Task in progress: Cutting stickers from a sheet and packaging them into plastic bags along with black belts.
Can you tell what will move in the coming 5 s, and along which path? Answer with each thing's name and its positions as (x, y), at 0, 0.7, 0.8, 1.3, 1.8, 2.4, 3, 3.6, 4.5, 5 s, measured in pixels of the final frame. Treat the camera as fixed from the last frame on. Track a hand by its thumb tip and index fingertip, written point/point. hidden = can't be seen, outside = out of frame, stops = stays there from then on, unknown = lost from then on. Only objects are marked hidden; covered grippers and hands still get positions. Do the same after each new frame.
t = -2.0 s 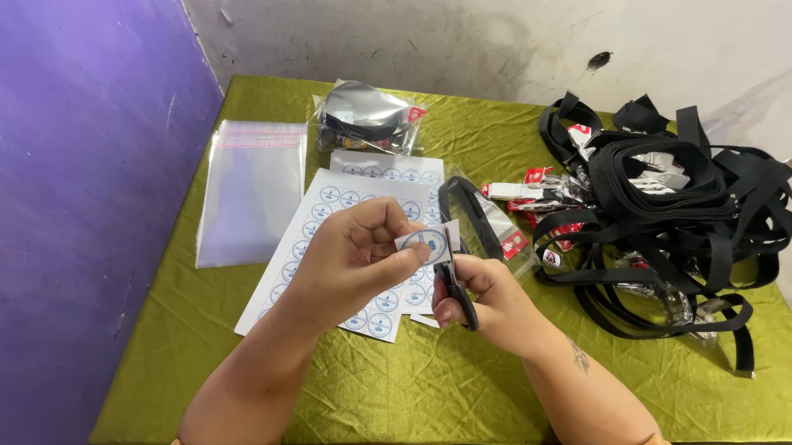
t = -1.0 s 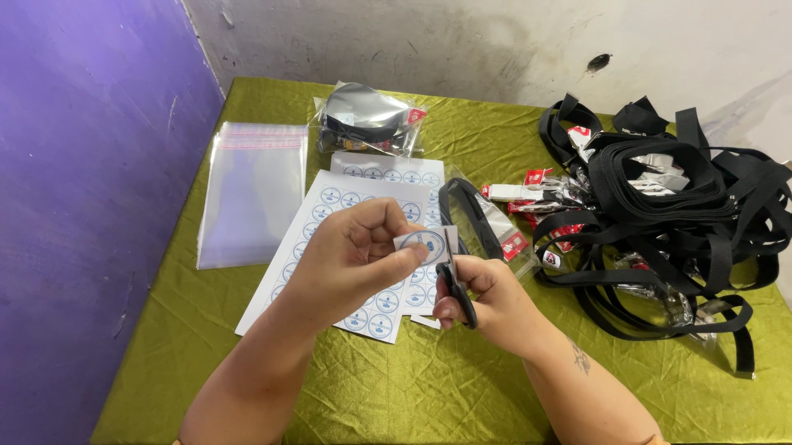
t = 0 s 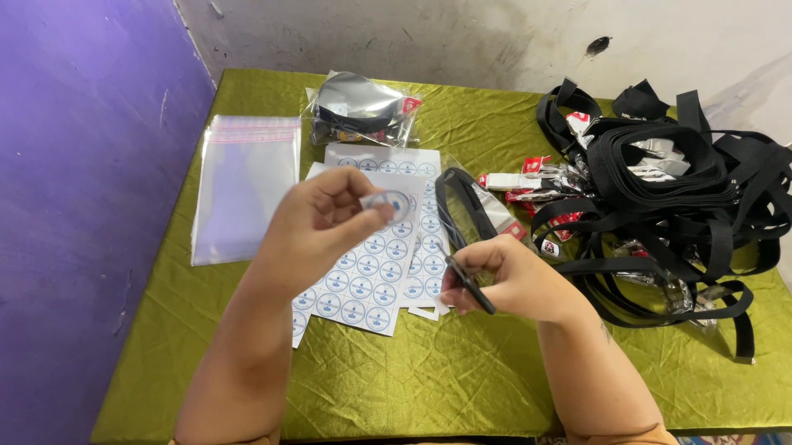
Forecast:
black-handled scissors: (463, 278) (411, 280) (410, 281) (431, 277) stops
single cut sticker with blue logo: (389, 206) (390, 184) (394, 186) (432, 217) (504, 204) (516, 186) (518, 180) (514, 198) (495, 207) (491, 208)
clear plastic bag with coiled black belt: (476, 214) (476, 214) (476, 214) (476, 214) (479, 220) (488, 202) (483, 196) (419, 198) (414, 189) (412, 174)
small white paper offcut: (429, 280) (436, 352) stops
left hand: (386, 212)/(386, 207) (390, 190)/(383, 182) (392, 193)/(386, 184) (429, 224)/(426, 216) (384, 247)/(383, 211) (384, 249)/(377, 217) (439, 213)/(427, 213) (394, 181)/(418, 186) (386, 175)/(411, 173) (361, 170)/(373, 173)
right hand: (444, 307)/(444, 298) (424, 299)/(437, 290) (424, 300)/(436, 292) (431, 227)/(429, 221) (507, 211)/(510, 213) (514, 197)/(517, 201) (518, 188)/(518, 192) (514, 202)/(511, 204) (502, 213)/(498, 210) (505, 211)/(497, 212)

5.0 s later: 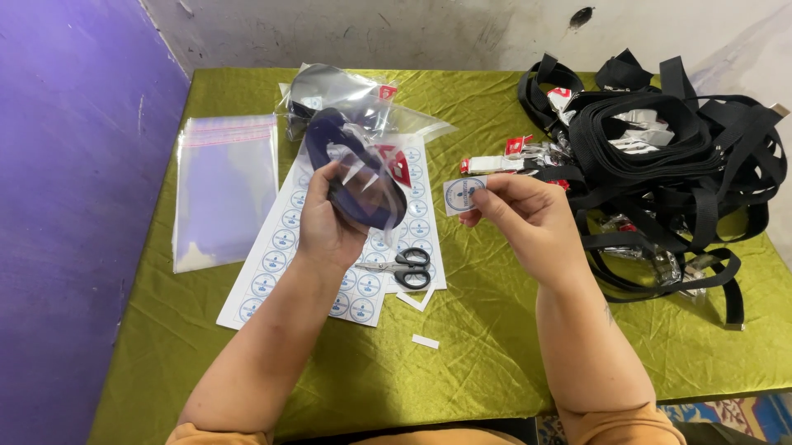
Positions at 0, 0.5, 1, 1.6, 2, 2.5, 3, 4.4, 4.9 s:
single cut sticker with blue logo: (464, 194) (452, 172) (451, 176) (426, 190) (406, 213) (411, 205) (425, 188) (399, 197) (410, 196)
clear plastic bag with coiled black belt: (359, 167) (357, 155) (358, 155) (384, 183) (389, 187) (394, 190) (394, 194) (412, 198) (425, 195)
left hand: (333, 165)/(346, 167) (324, 164)/(330, 145) (330, 169)/(326, 142) (374, 193)/(356, 175) (378, 197)/(361, 179) (389, 202)/(375, 187) (386, 206)/(366, 187) (377, 178)/(395, 188) (379, 198)/(370, 205)
right hand: (477, 196)/(470, 198) (463, 184)/(462, 169) (462, 180)/(464, 172) (427, 184)/(433, 181) (411, 210)/(413, 197) (415, 201)/(419, 194) (425, 183)/(429, 184) (461, 230)/(442, 173) (466, 167)/(464, 168)

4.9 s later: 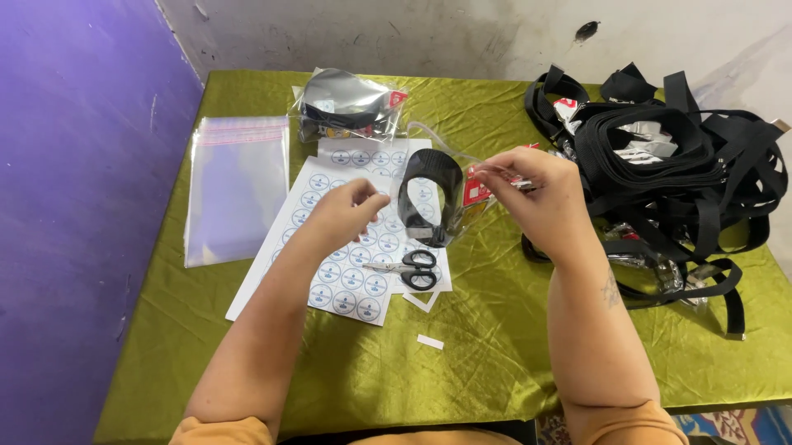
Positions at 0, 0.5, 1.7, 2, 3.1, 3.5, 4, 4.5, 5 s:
single cut sticker with blue logo: (421, 198) hidden (420, 228) (418, 229) (417, 225) hidden hidden hidden hidden
clear plastic bag with coiled black belt: (437, 197) (424, 209) (422, 225) (418, 225) (429, 219) stops
thin translucent adhesive liner strip: hidden hidden hidden hidden (572, 165) hidden hidden hidden (586, 177)
left hand: (389, 199)/(379, 207) (400, 184)/(401, 154) (398, 181)/(408, 167) (404, 186)/(410, 170) (391, 178)/(402, 172) (384, 171)/(396, 166) (387, 171)/(395, 160) (386, 179)/(384, 155) (383, 176)/(387, 163)
right hand: (476, 171)/(474, 172) (468, 194)/(470, 162) (415, 180)/(416, 178) (406, 175)/(413, 172) (680, 119)/(678, 129) (520, 177)/(520, 194) (486, 192)/(489, 185) (488, 183)/(484, 168) (489, 181)/(486, 167)

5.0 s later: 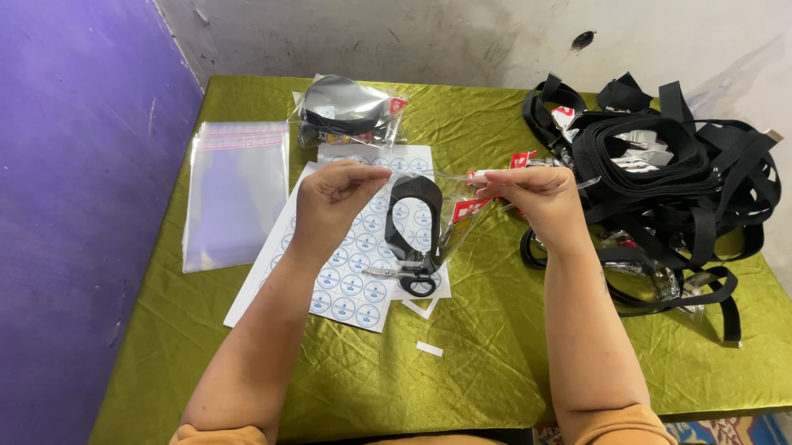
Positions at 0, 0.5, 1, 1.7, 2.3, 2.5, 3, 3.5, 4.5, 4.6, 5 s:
single cut sticker with blue logo: hidden hidden hidden hidden hidden hidden hidden hidden (461, 172) (455, 173) (411, 202)
clear plastic bag with coiled black belt: (426, 219) (424, 218) (421, 216) (421, 216) (424, 217) (424, 217) (449, 190) (398, 220) (427, 171) (424, 171) (383, 178)
thin translucent adhesive liner strip: (584, 184) (586, 184) (585, 184) (587, 184) (587, 183) (587, 183) (575, 185) (560, 187) stops
left hand: (383, 182)/(387, 168) (376, 178)/(380, 173) (368, 173)/(378, 168) (385, 175)/(378, 146) (390, 177)/(389, 171) (389, 178)/(390, 171) (389, 176)/(401, 192) (357, 190)/(411, 180) (366, 176)/(380, 169) (349, 168)/(367, 161) (377, 183)/(368, 168)
right hand: (488, 187)/(485, 173) (489, 185)/(489, 188) (479, 180)/(479, 195) (480, 182)/(480, 197) (509, 187)/(496, 160) (483, 189)/(482, 180) (495, 172)/(499, 166) (474, 177)/(459, 163) (481, 174)/(481, 161) (477, 184)/(474, 174) (428, 198)/(424, 197)

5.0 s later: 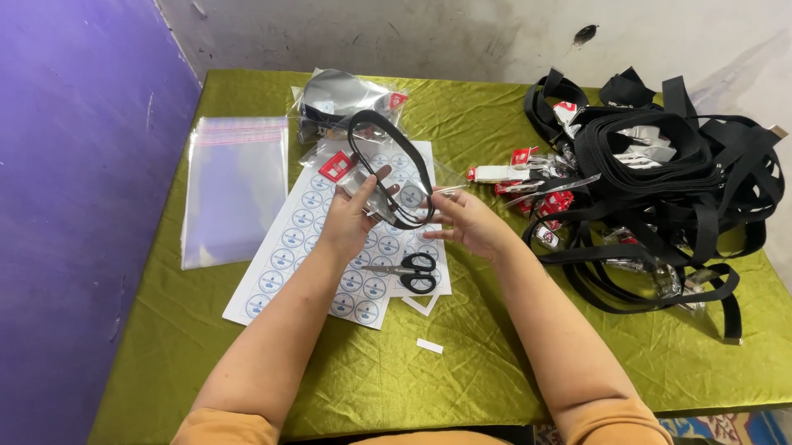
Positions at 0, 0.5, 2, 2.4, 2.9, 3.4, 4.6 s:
single cut sticker with blue logo: (412, 198) (408, 247) (456, 138) hidden hidden hidden hidden
clear plastic bag with coiled black belt: (384, 173) (412, 215) (470, 108) (458, 117) (457, 122) (449, 115) (451, 116)
left hand: (378, 178)/(369, 163) (370, 179)/(395, 180) (330, 145)/(342, 136) (307, 135)/(324, 123) (301, 132)/(319, 121) (271, 123)/(294, 112) (294, 207)/(280, 191)
right hand: (430, 194)/(425, 193) (433, 200)/(437, 182) (473, 129)/(483, 126) (457, 126)/(477, 136) (455, 149)/(460, 145) (464, 137)/(456, 130) (426, 274)/(429, 263)

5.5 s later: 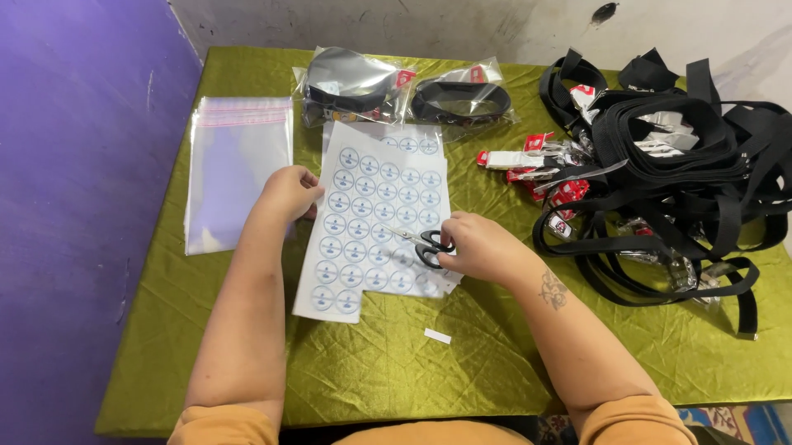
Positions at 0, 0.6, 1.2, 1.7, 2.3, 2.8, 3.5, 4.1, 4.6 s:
sheet of blue round stickers with cut corner: (375, 224) (395, 229) stops
thin translucent adhesive liner strip: (587, 174) (587, 174) (587, 174) (597, 171) (474, 238) (296, 197) (212, 255) hidden hidden
left hand: (317, 193)/(316, 189) (343, 215)/(333, 217) (345, 223)/(334, 212) (334, 211)/(323, 206) (481, 252)/(489, 201) (265, 199)/(264, 203) (194, 167)/(201, 145) (344, 149)/(368, 143) (138, 194)/(189, 197)
right hand: (439, 258)/(450, 250) (444, 257)/(456, 248) (447, 251)/(449, 238) (507, 192)/(499, 183) (472, 244)/(465, 236) (521, 194)/(514, 186) (644, 154)/(639, 138) (455, 208)/(444, 185) (270, 337)/(275, 345)

